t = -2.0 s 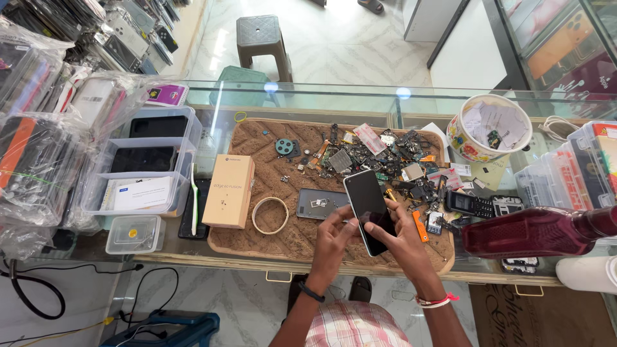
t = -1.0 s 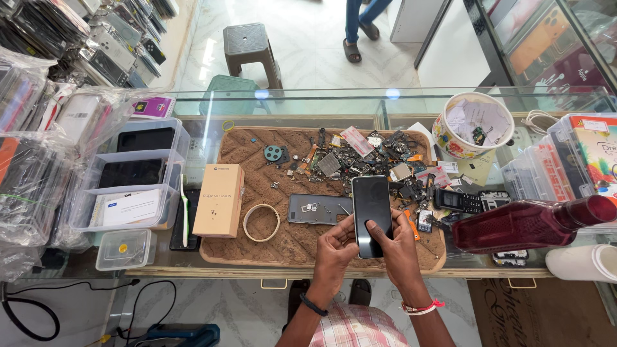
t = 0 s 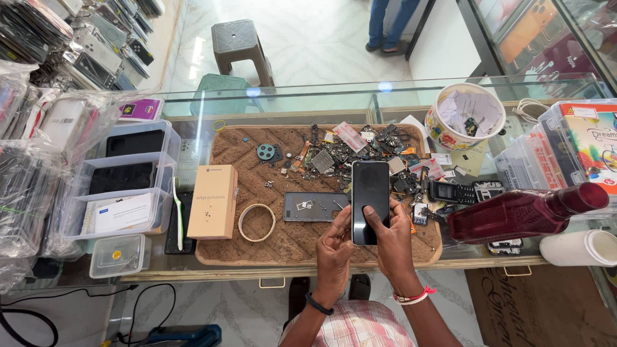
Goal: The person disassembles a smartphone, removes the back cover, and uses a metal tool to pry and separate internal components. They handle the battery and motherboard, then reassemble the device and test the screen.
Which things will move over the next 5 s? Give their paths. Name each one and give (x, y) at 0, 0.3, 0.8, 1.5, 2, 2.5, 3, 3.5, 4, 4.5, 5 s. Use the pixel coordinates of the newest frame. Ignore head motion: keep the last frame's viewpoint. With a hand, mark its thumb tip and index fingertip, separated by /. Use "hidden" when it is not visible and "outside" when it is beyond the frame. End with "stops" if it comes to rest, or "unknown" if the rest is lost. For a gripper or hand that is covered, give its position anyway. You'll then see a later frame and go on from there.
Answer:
smartphone with back cover removed: (371, 202) (372, 201) (370, 200) (364, 202) (362, 232) (353, 226) (321, 235) (314, 243) (323, 254) (326, 247) (327, 242)
left hand: (354, 243)/(349, 208) (353, 240)/(346, 206) (349, 240)/(338, 206) (318, 222)/(321, 197) (320, 215)/(330, 200) (313, 214)/(304, 196) (289, 221)/(302, 197) (279, 225)/(303, 202) (296, 225)/(316, 209) (310, 230)/(329, 239) (314, 226)/(328, 245)
right hand: (368, 208)/(375, 198) (369, 207)/(375, 198) (367, 205)/(374, 199) (363, 210)/(367, 197) (367, 241)/(364, 215) (354, 237)/(363, 213) (328, 260)/(327, 239) (336, 264)/(344, 240) (342, 258)/(335, 260) (340, 252)/(333, 252) (337, 251)/(330, 252)

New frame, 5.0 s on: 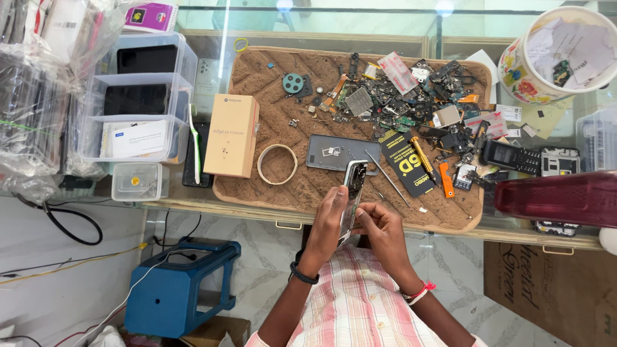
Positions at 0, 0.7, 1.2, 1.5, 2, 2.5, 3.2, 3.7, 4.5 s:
smartphone with back cover removed: (351, 201) (350, 189) (367, 191) (386, 199) (396, 205) (411, 213) (434, 219) (442, 218) (419, 202)
small thin metal pick: (382, 196) (382, 195) hidden hidden hidden hidden (434, 243) (442, 250) hidden
left hand: (339, 187)/(352, 206) (345, 181)/(340, 207) (364, 190)/(361, 198) (377, 205)/(359, 223) (387, 209)/(366, 228) (402, 215)/(368, 244) (422, 222)/(379, 250) (430, 220)/(403, 247) (403, 212)/(391, 213)
right hand: (360, 212)/(352, 210) (394, 198)/(393, 191) (379, 200)/(388, 197) (394, 215)/(391, 209) (398, 230)/(401, 224) (396, 248)/(406, 251) (412, 259)/(419, 265) (419, 250)/(432, 258) (406, 203)/(409, 189)

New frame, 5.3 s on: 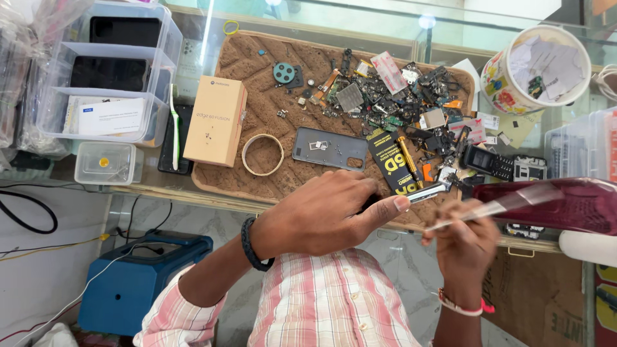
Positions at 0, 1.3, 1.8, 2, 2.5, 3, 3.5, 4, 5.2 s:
smartphone with back cover removed: (415, 198) (444, 210) (444, 213) (444, 212) (444, 213) (447, 214) stops
long metal pry tool: (487, 210) (489, 269) (489, 272) (486, 272) (490, 271) (495, 269) (487, 270) (489, 271) (492, 271)
left hand: (399, 209)/(374, 218) (431, 223)/(382, 228) (433, 226)/(374, 234) (431, 226)/(374, 234) (432, 226)/(374, 236) (438, 230)/(393, 231) (440, 227)/(385, 234) (439, 228)/(374, 240) (444, 228)/(371, 241)
right hand: (451, 219)/(446, 214) (426, 227)/(440, 217) (426, 227)/(442, 219) stops

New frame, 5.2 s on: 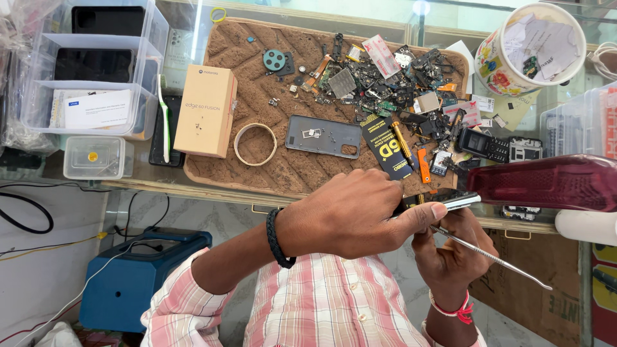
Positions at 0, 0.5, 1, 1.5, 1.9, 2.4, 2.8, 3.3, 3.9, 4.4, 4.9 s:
long metal pry tool: (490, 255) (490, 254) (491, 253) (493, 256) (497, 259) (497, 254) (495, 256) (490, 263) (476, 269) stops
left hand: (440, 213)/(367, 230) (437, 214)/(372, 227) (438, 214)/(370, 229) (437, 216)/(368, 234) (437, 217)/(382, 227) (440, 216)/(372, 231) stops
right hand: (424, 219)/(446, 197) (422, 220)/(440, 202) (422, 220)/(438, 203) (424, 221)/(439, 206) (430, 218)/(441, 214) (433, 220)/(442, 210) (430, 219)/(442, 206) (424, 221)/(438, 211) (417, 224)/(430, 218) stops

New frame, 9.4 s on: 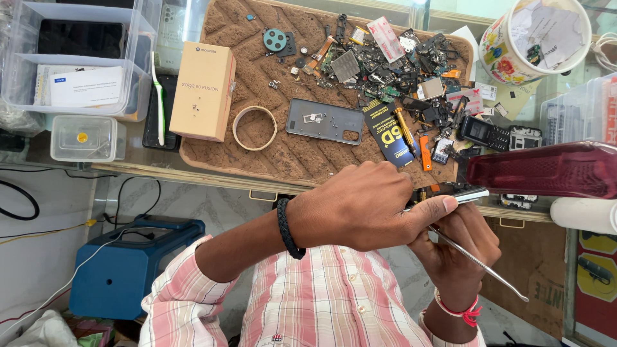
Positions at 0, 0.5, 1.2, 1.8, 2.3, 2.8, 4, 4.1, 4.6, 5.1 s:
long metal pry tool: (477, 261) (495, 253) (492, 251) (491, 241) (491, 256) stops
left hand: (449, 203)/(377, 226) (453, 202)/(376, 226) (453, 205)/(379, 226) (457, 201)/(382, 217) (456, 202)/(376, 221) (451, 202)/(375, 220) (454, 206)/(394, 220) (454, 204)/(405, 218) (457, 206)/(401, 219) (456, 206)/(381, 226)

